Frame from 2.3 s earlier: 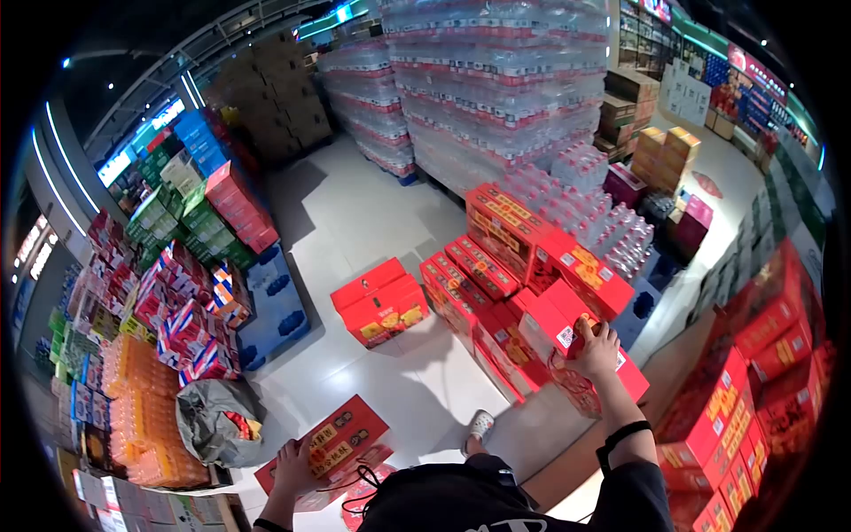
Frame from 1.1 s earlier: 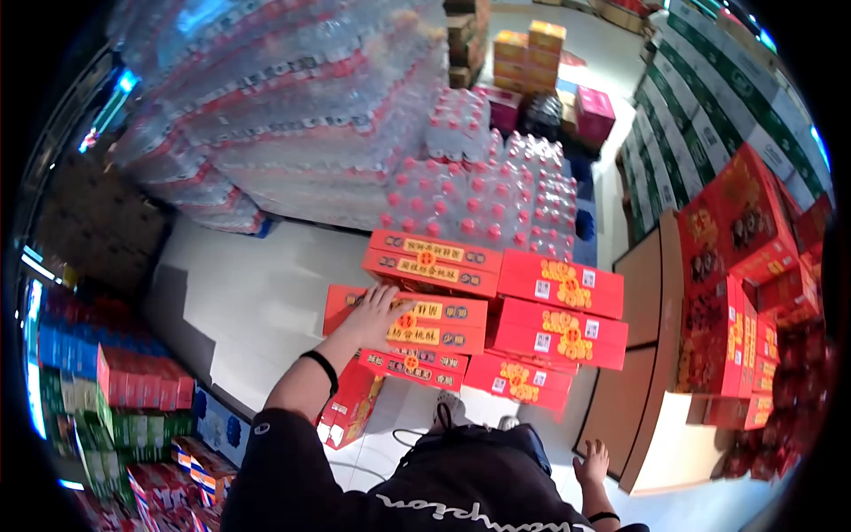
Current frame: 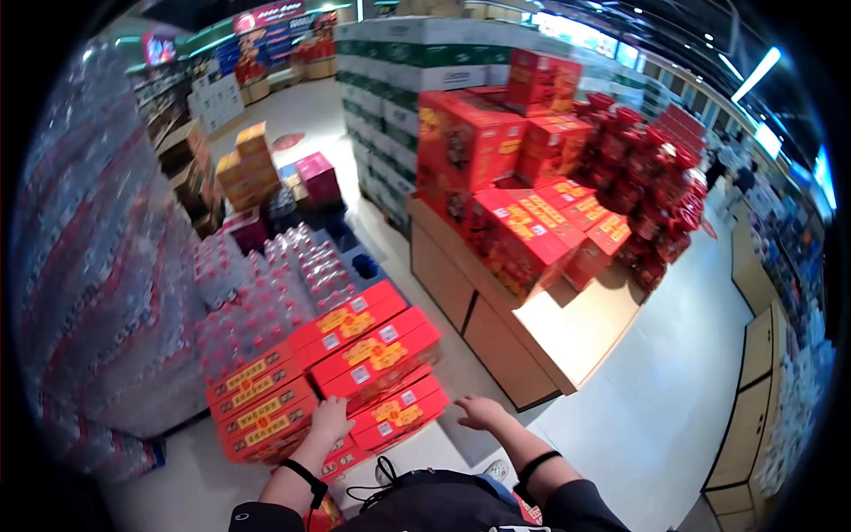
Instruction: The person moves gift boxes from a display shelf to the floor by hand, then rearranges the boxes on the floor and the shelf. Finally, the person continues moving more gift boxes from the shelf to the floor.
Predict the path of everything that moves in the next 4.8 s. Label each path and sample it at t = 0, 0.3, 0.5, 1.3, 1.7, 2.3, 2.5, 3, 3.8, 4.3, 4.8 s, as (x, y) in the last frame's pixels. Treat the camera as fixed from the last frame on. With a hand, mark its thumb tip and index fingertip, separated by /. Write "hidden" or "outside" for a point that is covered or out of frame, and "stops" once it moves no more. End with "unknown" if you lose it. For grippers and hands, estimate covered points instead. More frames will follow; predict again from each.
orange-red gift box with yellow text strips: (598, 245) (598, 245) (598, 245) (598, 245) (600, 242) (610, 297) (609, 301) (621, 345) (494, 488) (336, 492) (281, 468)
left hand: (354, 423)/(343, 404) (484, 409)/(475, 390) (555, 392)/(549, 373) (619, 251)/(605, 230) (620, 256)/(608, 226) (636, 309)/(620, 278) (640, 307)/(624, 284) (655, 376)/(647, 348) outside/(491, 519) (331, 530)/(303, 497) (258, 497)/(245, 463)
right hand: (461, 422)/(455, 404) (656, 378)/(663, 356) (770, 388)/(784, 379) (727, 310)/(729, 300) (700, 279)/(699, 270) (653, 275)/(641, 259) (649, 281)/(630, 264) (673, 321)/(662, 313) (544, 465)/(509, 476) (381, 488)/(337, 471) (303, 477)/(277, 453)

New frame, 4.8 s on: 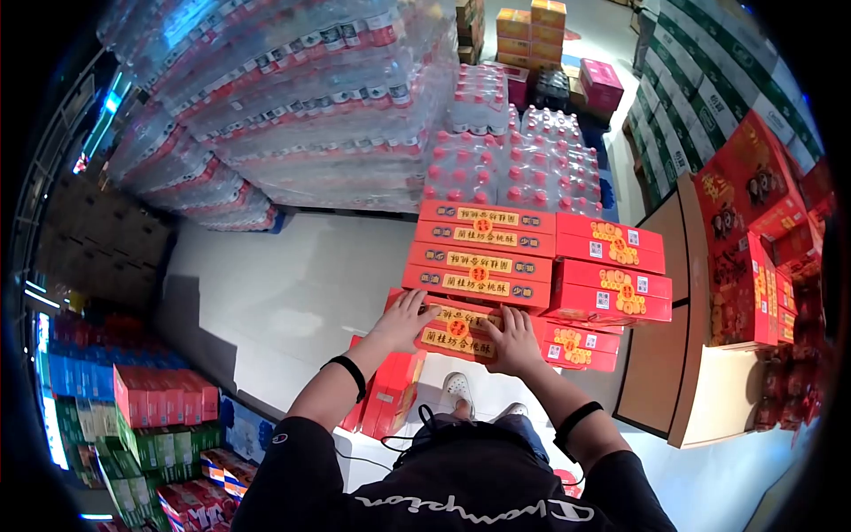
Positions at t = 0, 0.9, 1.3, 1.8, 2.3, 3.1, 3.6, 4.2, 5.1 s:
red gift box with gold pattern and QR codes: (739, 293) (739, 293) (739, 293) (739, 293) (739, 293) (745, 291) (745, 346) (720, 448) (648, 419)
left hand: (418, 347)/(436, 306) (484, 364)/(485, 337) (633, 413)/(640, 392) (764, 373)/(768, 354) (767, 337)/(762, 308) (765, 330)/(759, 303) (757, 390)/(757, 359) (701, 500)/(721, 464) (610, 499)/(617, 478)
right hand: (491, 360)/(488, 320) (566, 411)/(573, 390) (657, 474)/(665, 459) (700, 487)/(707, 477) (738, 468)/(741, 461) (746, 460)/(747, 453) (757, 436)/(760, 426) (738, 459)/(740, 442) (664, 451)/(677, 416)

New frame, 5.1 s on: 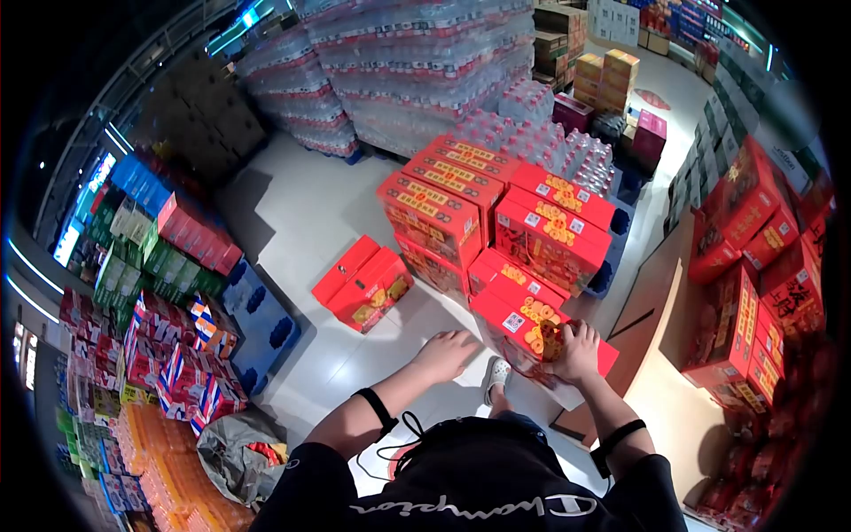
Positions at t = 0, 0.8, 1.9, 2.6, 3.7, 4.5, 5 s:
red gift box with gold pattern and QR codes: (541, 332) (532, 253) (525, 263) (521, 248) (521, 248) hidden hidden
left hand: (461, 370)/(475, 345) (439, 235)/(442, 223) (383, 200)/(385, 201) (427, 189)/(428, 176) (699, 324)/(714, 327) (734, 315)/(755, 343) (720, 348)/(747, 356)
right hand: (545, 368)/(567, 327) (565, 270)/(583, 254) (599, 271)/(604, 273) (566, 326)/(570, 326) (624, 472)/(627, 472) (722, 387)/(728, 386) (719, 360)/(746, 355)

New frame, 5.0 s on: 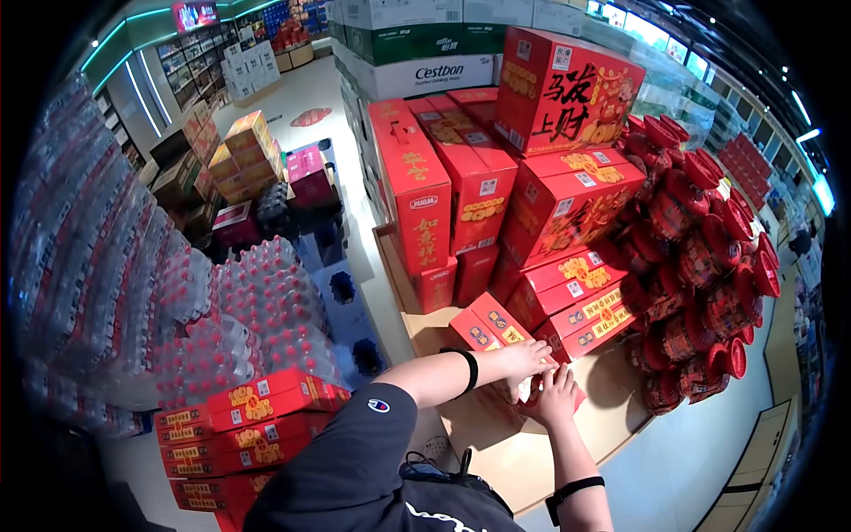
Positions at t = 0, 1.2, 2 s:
orange-red gift box with yellow text strips: (512, 356) (520, 377) (501, 464)
tall red gift box with cartoon figure and handle: (411, 180) (391, 195) (304, 509)
left hand: (510, 400)/(554, 363) (404, 164)/(352, 146) outside
right hand: (520, 407)/(551, 367) (521, 417)/(548, 377) (513, 523)/(531, 494)

